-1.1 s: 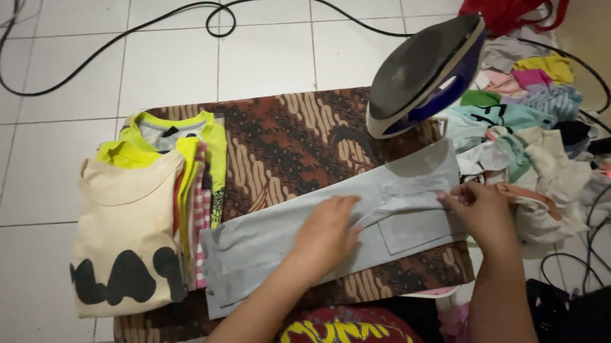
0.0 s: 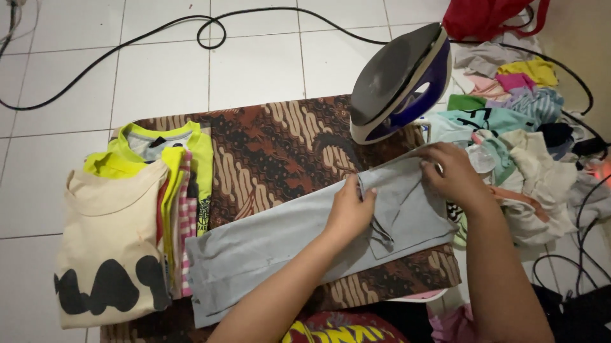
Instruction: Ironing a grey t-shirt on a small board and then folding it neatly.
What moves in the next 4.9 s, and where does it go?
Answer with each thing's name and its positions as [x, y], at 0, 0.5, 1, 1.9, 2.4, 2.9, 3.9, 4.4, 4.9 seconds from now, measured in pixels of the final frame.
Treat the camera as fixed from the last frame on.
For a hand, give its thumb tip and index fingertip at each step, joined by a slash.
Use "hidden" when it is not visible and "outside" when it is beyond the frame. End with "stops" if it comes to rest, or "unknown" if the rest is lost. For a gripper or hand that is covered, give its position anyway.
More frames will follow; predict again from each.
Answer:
grey Hawaii print t-shirt: [325, 232] [325, 237] [327, 235] [337, 236] [322, 237] [232, 249] [306, 234] [309, 230] [341, 236]
left hand: [374, 193]/[364, 186] [345, 215]/[332, 181] [229, 286]/[220, 252] [226, 278]/[220, 272] [208, 270]/[220, 234] [136, 293]/[150, 270] [251, 243]/[226, 223] [266, 235]/[262, 208] [357, 327]/[374, 303]
right hand: [419, 164]/[415, 155] [419, 174]/[425, 158] [374, 233]/[379, 218] [372, 244]/[381, 223] [370, 243]/[377, 220] [293, 267]/[295, 236] [366, 230]/[374, 203] [358, 221]/[341, 231] [406, 192]/[361, 197]

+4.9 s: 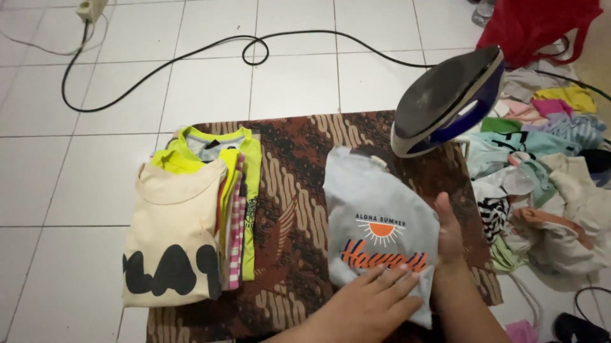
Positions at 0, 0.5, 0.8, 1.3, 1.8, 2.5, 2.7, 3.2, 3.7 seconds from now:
grey Hawaii print t-shirt: [380, 233] [347, 214] [220, 208] [178, 220] [189, 216] [189, 216] [189, 216] [212, 207] [211, 204]
left hand: [399, 318]/[416, 295] [296, 245]/[302, 231] [161, 267]/[132, 239] [120, 285]/[91, 251] [170, 230]/[152, 197] [175, 226]/[158, 184] [140, 214]/[125, 193] [197, 196]/[164, 175] [194, 195]/[167, 178]
right hand: [443, 196]/[397, 199] [411, 190]/[378, 188] [280, 167]/[252, 156] [208, 166]/[204, 169] [250, 184]/[262, 152] [352, 237]/[342, 221] [372, 234]/[363, 218] [253, 193]/[265, 184] [229, 206]/[250, 178]

